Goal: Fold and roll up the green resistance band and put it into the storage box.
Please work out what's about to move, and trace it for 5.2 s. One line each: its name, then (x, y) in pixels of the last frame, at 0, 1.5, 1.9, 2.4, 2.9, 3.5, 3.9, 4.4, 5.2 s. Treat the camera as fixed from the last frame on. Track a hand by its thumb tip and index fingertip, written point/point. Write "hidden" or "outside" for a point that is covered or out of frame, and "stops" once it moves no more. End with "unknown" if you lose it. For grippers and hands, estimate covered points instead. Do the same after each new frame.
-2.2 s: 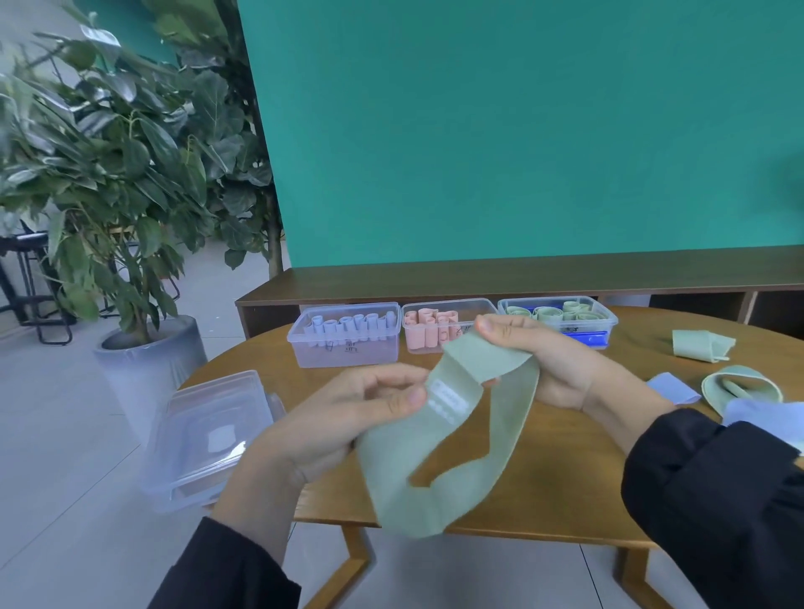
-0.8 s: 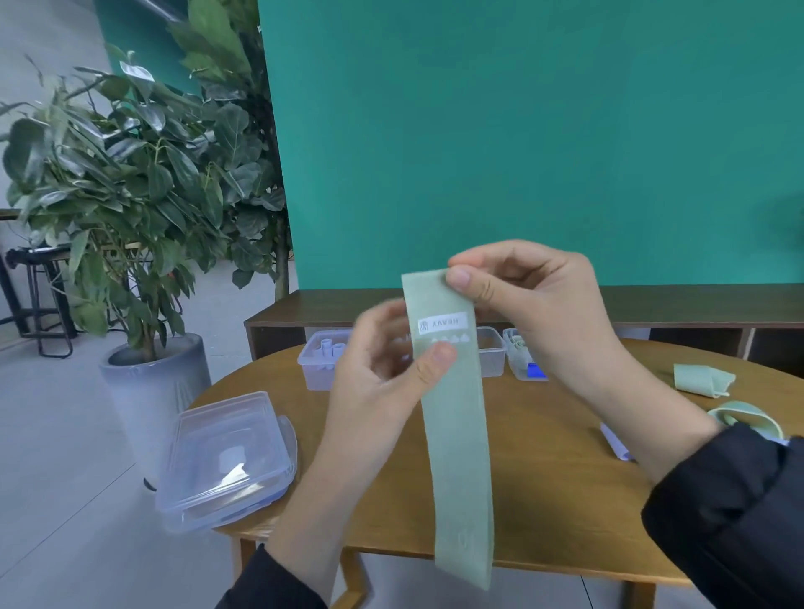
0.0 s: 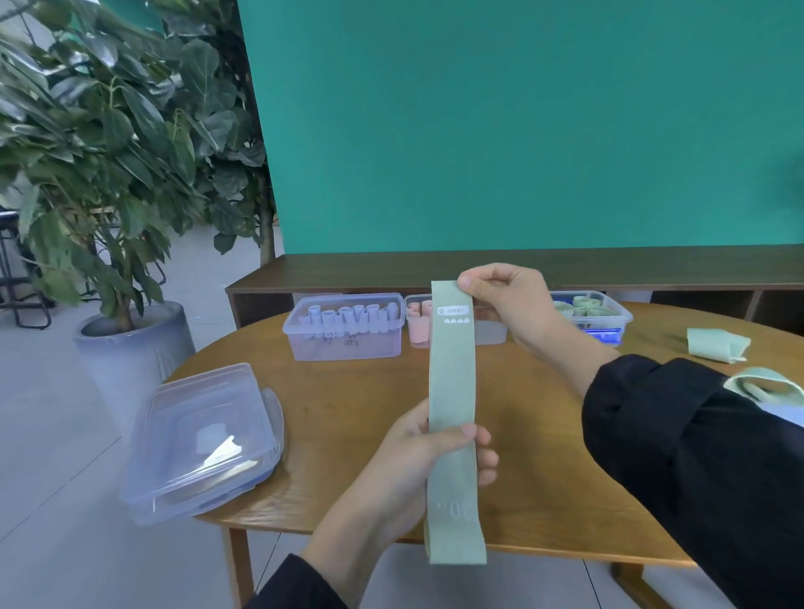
green resistance band: (452, 408) (449, 430) (446, 433) (451, 435) stops
left hand: (484, 431)/(480, 410) (445, 475)/(435, 452) (443, 520)/(440, 499) (447, 518)/(447, 510) (465, 523)/(455, 515) (463, 521)/(457, 515) (460, 502)/(452, 509) (459, 494)/(441, 493) (459, 510)/(458, 504)
right hand: (462, 282)/(463, 282) (452, 359)/(462, 347) (470, 478)/(467, 464) (471, 516)/(462, 508) (479, 517)/(481, 519) (481, 518)/(482, 518) (479, 510)/(485, 519) (473, 504)/(495, 497) (472, 516)/(475, 513)

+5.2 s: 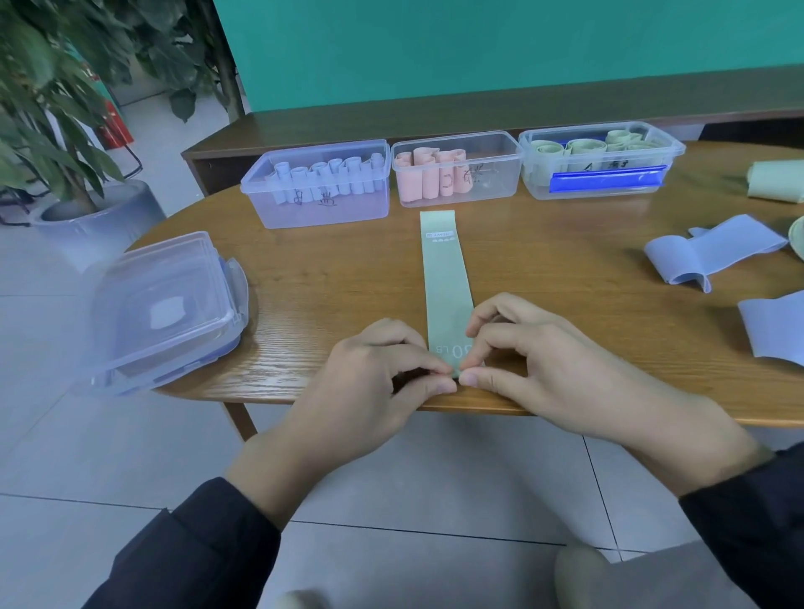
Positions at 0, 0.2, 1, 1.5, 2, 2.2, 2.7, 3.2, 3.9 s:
green resistance band: (446, 291) (444, 286) (445, 286) (444, 282) (445, 282) (445, 281) (445, 270) (446, 273) (444, 264)
left hand: (449, 373)/(449, 368) (448, 362)/(445, 366) (434, 360)/(441, 349) (454, 366)/(437, 330) (474, 382)/(444, 341) (482, 373)/(447, 335) (496, 373)/(452, 323) (491, 372)/(448, 308) (498, 343)/(453, 286)
right hand: (463, 380)/(468, 376) (462, 367)/(469, 375) (459, 339)/(465, 342) (457, 315)/(470, 315) (463, 308)/(473, 301) (463, 302)/(475, 298) (466, 332)/(464, 332) (467, 338)/(457, 307) (470, 324)/(456, 291)

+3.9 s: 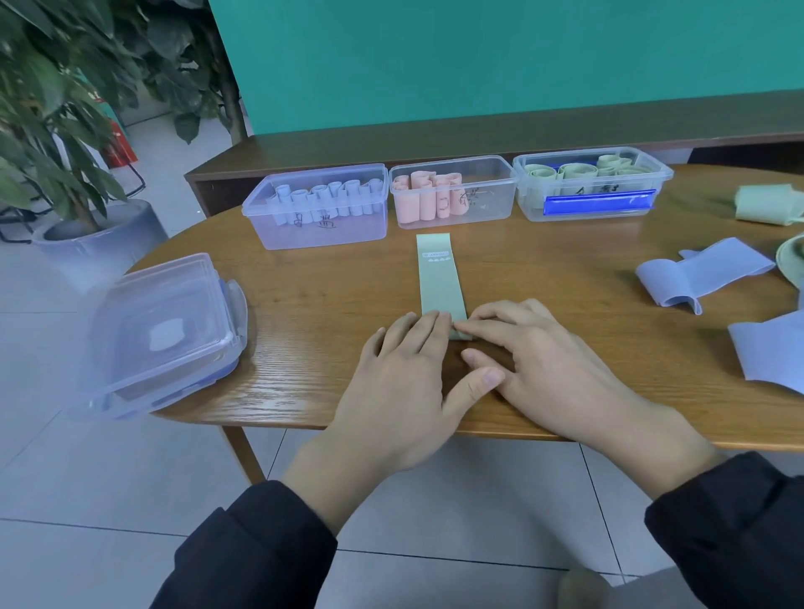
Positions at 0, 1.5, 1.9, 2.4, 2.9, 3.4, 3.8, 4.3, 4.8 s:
green resistance band: (440, 288) (428, 332) (427, 330) (426, 327) (424, 323) (423, 315) (422, 313) (421, 307) (422, 304)
left hand: (493, 367)/(449, 308) (424, 395)/(439, 374) (428, 396)/(443, 374) (428, 372)/(430, 366) (429, 367)/(424, 362) (417, 352)/(421, 341) (424, 358)/(423, 332) (415, 333)/(421, 330) (417, 335)/(418, 317)
right hand: (466, 347)/(452, 314) (461, 392)/(443, 357) (455, 395)/(442, 353) (453, 383)/(447, 358) (450, 366)/(446, 361) (449, 341)/(436, 343) (443, 351)/(431, 333) (447, 335)/(442, 327) (445, 321)/(436, 315)

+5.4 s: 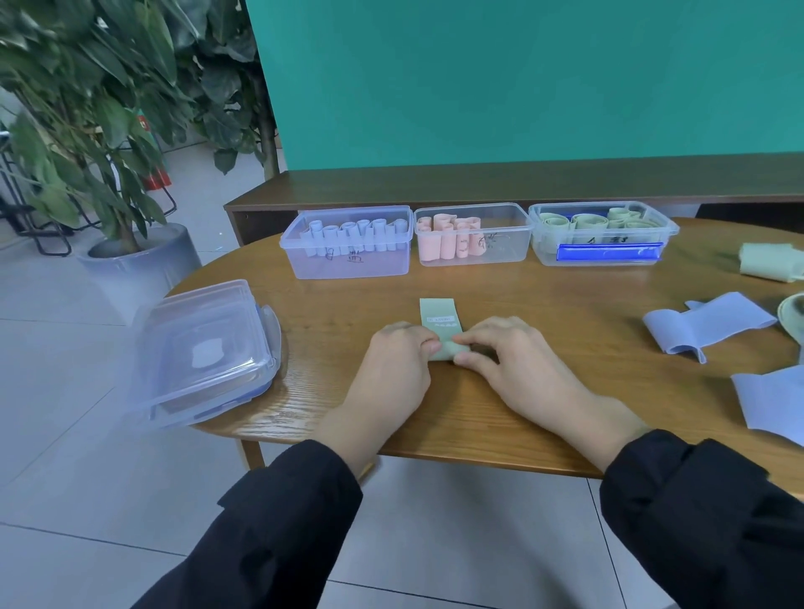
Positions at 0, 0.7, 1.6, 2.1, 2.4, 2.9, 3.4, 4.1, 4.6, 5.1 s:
green resistance band: (442, 329) (444, 320) (445, 319) (450, 373) (449, 369) (451, 357) (452, 352) (444, 335) (445, 326) (442, 328)
left hand: (427, 334)/(428, 352) (432, 326)/(437, 339) (443, 333)/(448, 323) (439, 380)/(452, 365) (436, 382)/(444, 370) (444, 365)/(449, 339) (444, 339)/(407, 313) (418, 303)/(398, 322) (434, 335)/(431, 317) (433, 337)/(435, 319)
right hand: (457, 352)/(450, 338) (459, 322)/(451, 322) (459, 335)/(455, 330) (448, 354)/(430, 348) (451, 344)/(442, 326) (444, 327)/(448, 328) (445, 327)/(439, 326) (441, 355)/(436, 329) (449, 329)/(435, 319) (445, 337)/(433, 322)

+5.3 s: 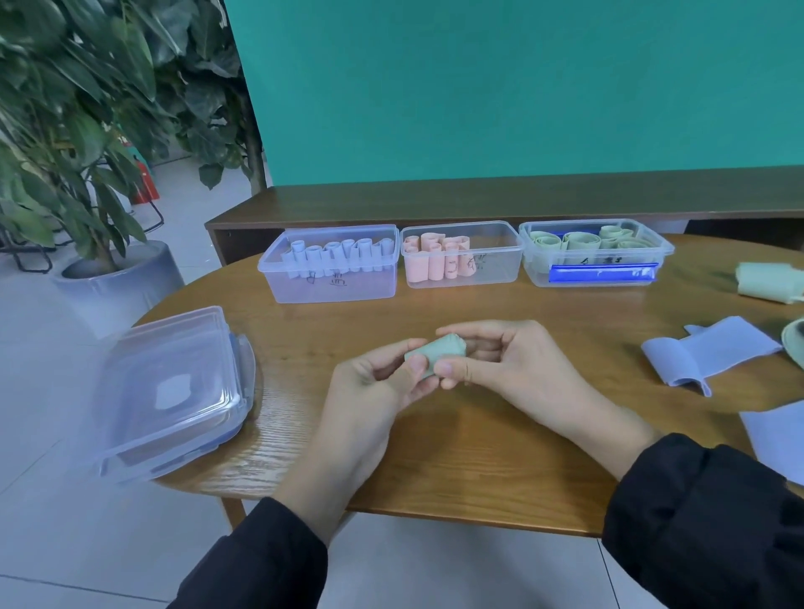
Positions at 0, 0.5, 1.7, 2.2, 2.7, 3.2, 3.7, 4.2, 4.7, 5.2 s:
green resistance band: (436, 352) (468, 324) (562, 284) (651, 212) (581, 243) hidden hidden hidden hidden hidden
left hand: (421, 361)/(428, 347) (459, 331)/(477, 321) (553, 324)/(525, 288) (554, 265)/(538, 250) (554, 281)/(546, 273) (549, 283)/(540, 274) (553, 285)/(538, 276) (547, 291)/(533, 280) (528, 302)/(518, 290) (536, 324)/(524, 309)
right hand: (443, 366)/(436, 337) (474, 344)/(476, 306) (571, 266)/(580, 253) (652, 199)/(662, 190) (554, 231)/(570, 228) (543, 252)/(559, 245) (549, 252)/(558, 243) (553, 253)/(559, 242) (584, 230)/(590, 225) (656, 250)/(661, 260)

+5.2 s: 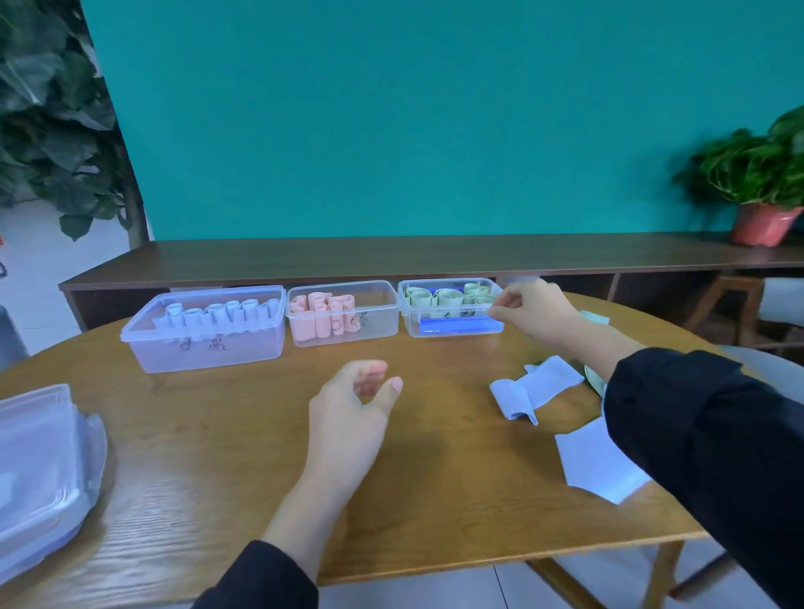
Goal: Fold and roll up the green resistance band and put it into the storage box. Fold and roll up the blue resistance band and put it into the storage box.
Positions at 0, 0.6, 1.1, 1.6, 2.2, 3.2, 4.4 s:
left hand: (396, 380)/(386, 366) (399, 335)/(392, 326) (407, 331)/(401, 322) (402, 331)/(396, 323) stops
right hand: (492, 308)/(497, 315) (447, 302)/(445, 304) (444, 316)/(441, 320) (447, 311)/(439, 317) (430, 293)/(431, 288) (418, 308)/(421, 307) (414, 306)/(425, 304)

